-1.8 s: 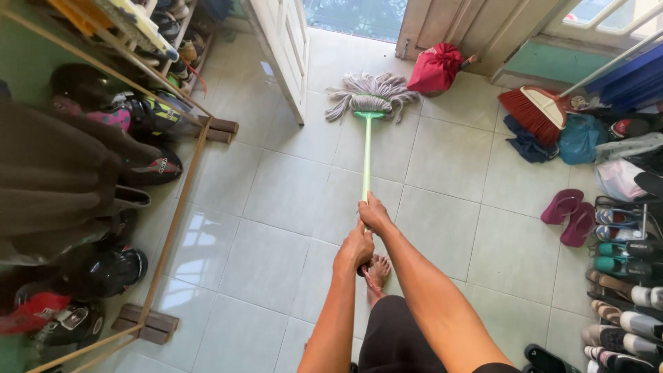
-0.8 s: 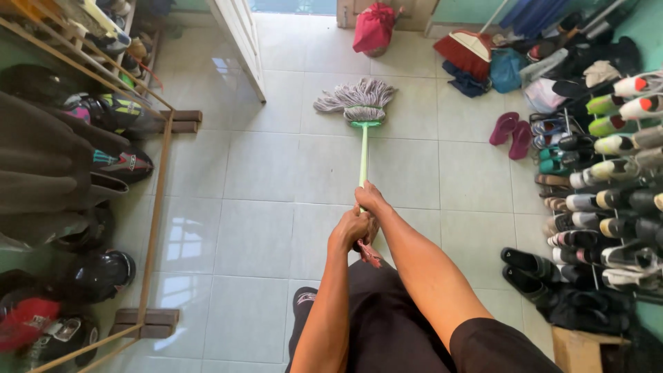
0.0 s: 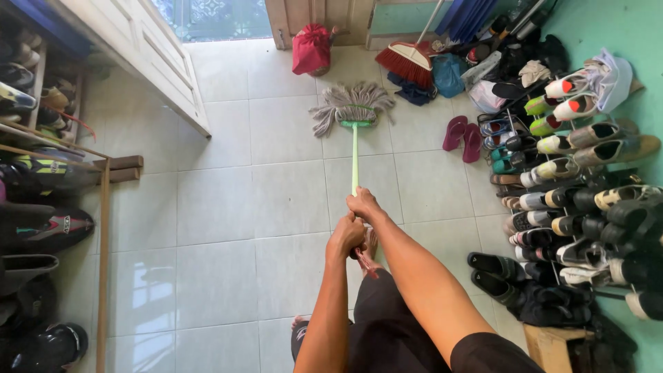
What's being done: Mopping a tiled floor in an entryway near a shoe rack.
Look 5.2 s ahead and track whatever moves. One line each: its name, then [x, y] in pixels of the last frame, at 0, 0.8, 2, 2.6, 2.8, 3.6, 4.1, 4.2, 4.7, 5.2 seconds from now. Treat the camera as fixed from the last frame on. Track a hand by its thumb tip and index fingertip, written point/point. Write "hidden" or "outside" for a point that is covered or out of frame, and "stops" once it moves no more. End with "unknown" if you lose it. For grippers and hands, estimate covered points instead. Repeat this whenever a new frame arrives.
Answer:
string mop with green handle: [355, 145] [367, 89] [214, 245] [116, 182] [103, 151] [46, 52] [78, 120] [77, 142] [88, 166] [65, 72]
left hand: [357, 222]/[359, 217] [374, 173]/[370, 165] [276, 302]/[276, 289] [175, 237]/[176, 232] [138, 212]/[148, 207] [72, 113]/[77, 111] [92, 195]/[102, 186] [84, 225]/[99, 214] [102, 237]/[114, 234] [88, 134]/[99, 130]
right hand: [352, 199]/[356, 196] [366, 157]/[373, 145] [261, 279]/[263, 268] [177, 221]/[180, 208] [152, 197]/[162, 195] [89, 108]/[96, 109] [115, 179]/[130, 174] [126, 200]/[137, 193] [131, 212]/[141, 210] [109, 126]/[117, 123]

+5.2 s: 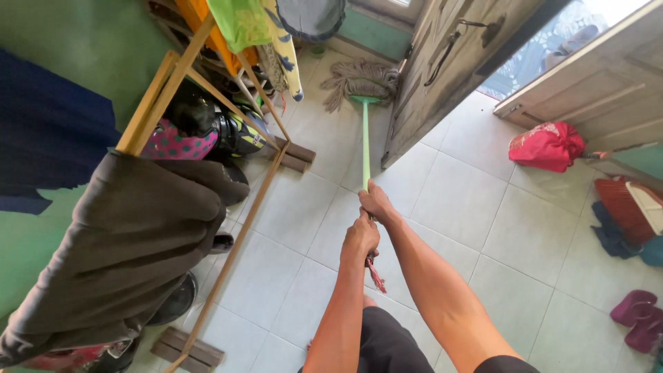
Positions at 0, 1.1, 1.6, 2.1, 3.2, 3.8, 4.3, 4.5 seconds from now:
string mop with green handle: [366, 126] [367, 355] outside outside [532, 190] [535, 133] [492, 239] [492, 272]
left hand: [368, 219]/[369, 207] outside outside outside [532, 296]/[523, 276] [524, 232]/[515, 220] [512, 352]/[506, 332] outside/[491, 357]
right hand: [364, 191]/[366, 184] outside outside outside [503, 259]/[496, 253] [508, 208]/[507, 206] [476, 298]/[475, 293] [472, 324]/[470, 318]

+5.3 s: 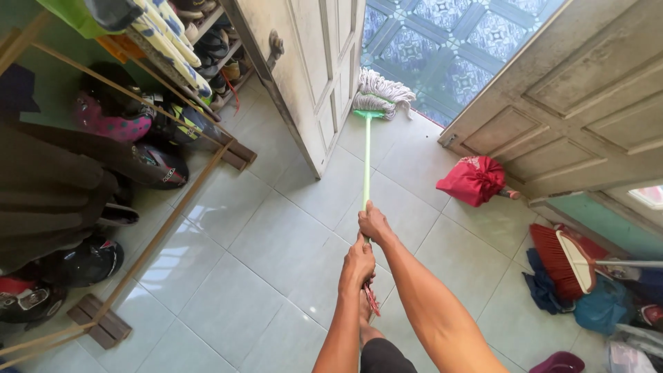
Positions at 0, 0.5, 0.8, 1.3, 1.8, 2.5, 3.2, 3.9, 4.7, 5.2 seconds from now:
string mop with green handle: [368, 143] [395, 155] [403, 222] [363, 344] outside outside outside [194, 299] [245, 136] [265, 99]
left hand: [364, 245]/[363, 227] [373, 250]/[374, 241] [362, 314]/[366, 300] outside outside outside outside outside [193, 214]/[207, 216] [219, 173]/[230, 167]
right hand: [361, 210]/[366, 206] [374, 217]/[378, 213] [368, 276]/[374, 272] outside outside outside outside [182, 353]/[198, 340] [227, 194]/[236, 195] [247, 158]/[264, 153]

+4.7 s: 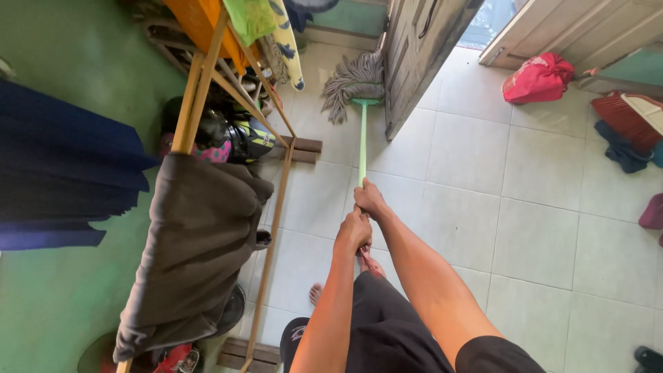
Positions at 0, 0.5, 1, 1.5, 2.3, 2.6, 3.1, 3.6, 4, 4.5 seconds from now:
string mop with green handle: [364, 128] [368, 86] [367, 202] [388, 292] [522, 349] [512, 315] [502, 232] [526, 129] [531, 142] [514, 131]
left hand: [361, 216]/[365, 214] [368, 170]/[367, 162] [364, 313]/[366, 299] outside outside outside [495, 327]/[494, 322] [531, 218]/[512, 206] [526, 239]/[508, 225] [508, 229]/[492, 210]
right hand: [359, 191]/[360, 190] [363, 151]/[369, 141] [354, 266]/[364, 249] [375, 352]/[384, 323] outside/[489, 366] [484, 369]/[474, 352] [478, 290]/[475, 281] [504, 192]/[503, 180] [501, 210]/[492, 201] [494, 200]/[497, 183]

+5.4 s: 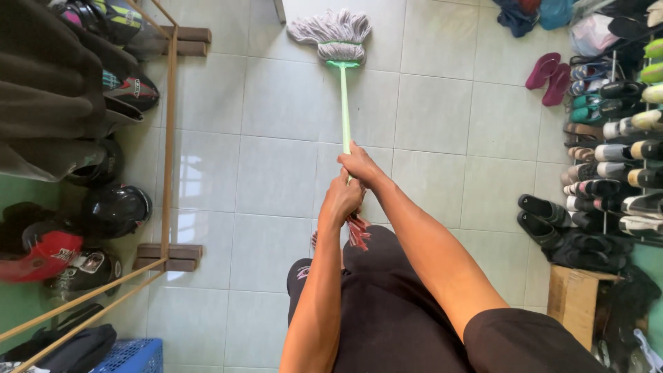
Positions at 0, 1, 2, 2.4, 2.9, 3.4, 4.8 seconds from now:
string mop with green handle: [344, 91] [499, 6] [311, 184] [326, 156] [357, 51] [356, 34] outside
left hand: [357, 183]/[347, 169] [488, 96]/[482, 96] [351, 269]/[350, 258] [374, 234]/[363, 228] [397, 138]/[384, 128] [371, 124]/[371, 126] outside
right hand: [341, 158]/[346, 148] [468, 83]/[477, 73] [334, 241]/[333, 231] [349, 211]/[349, 207] [371, 121]/[368, 114] [361, 110]/[359, 102] outside

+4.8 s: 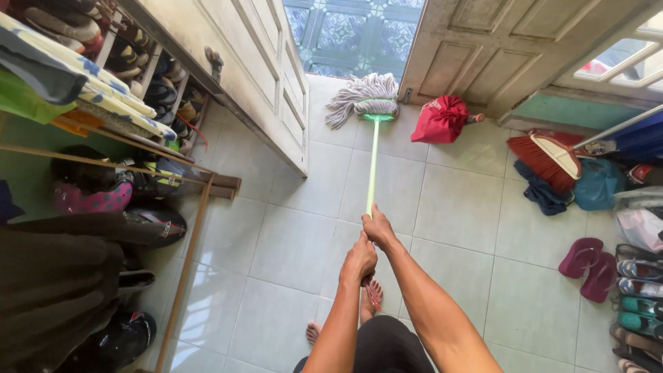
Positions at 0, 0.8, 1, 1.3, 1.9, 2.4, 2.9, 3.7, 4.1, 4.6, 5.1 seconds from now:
string mop with green handle: [375, 145] [331, 226] [322, 279] [364, 330] [477, 316] [514, 235] [504, 317] outside outside outside outside
left hand: [368, 243]/[366, 229] [312, 335]/[319, 325] outside outside outside [493, 343]/[491, 332] outside outside outside outside outside
right hand: [366, 217]/[376, 202] [319, 297]/[335, 276] [301, 345]/[322, 318] outside/[347, 364] outside/[448, 356] [481, 308]/[489, 286] outside/[478, 360] outside outside outside outside

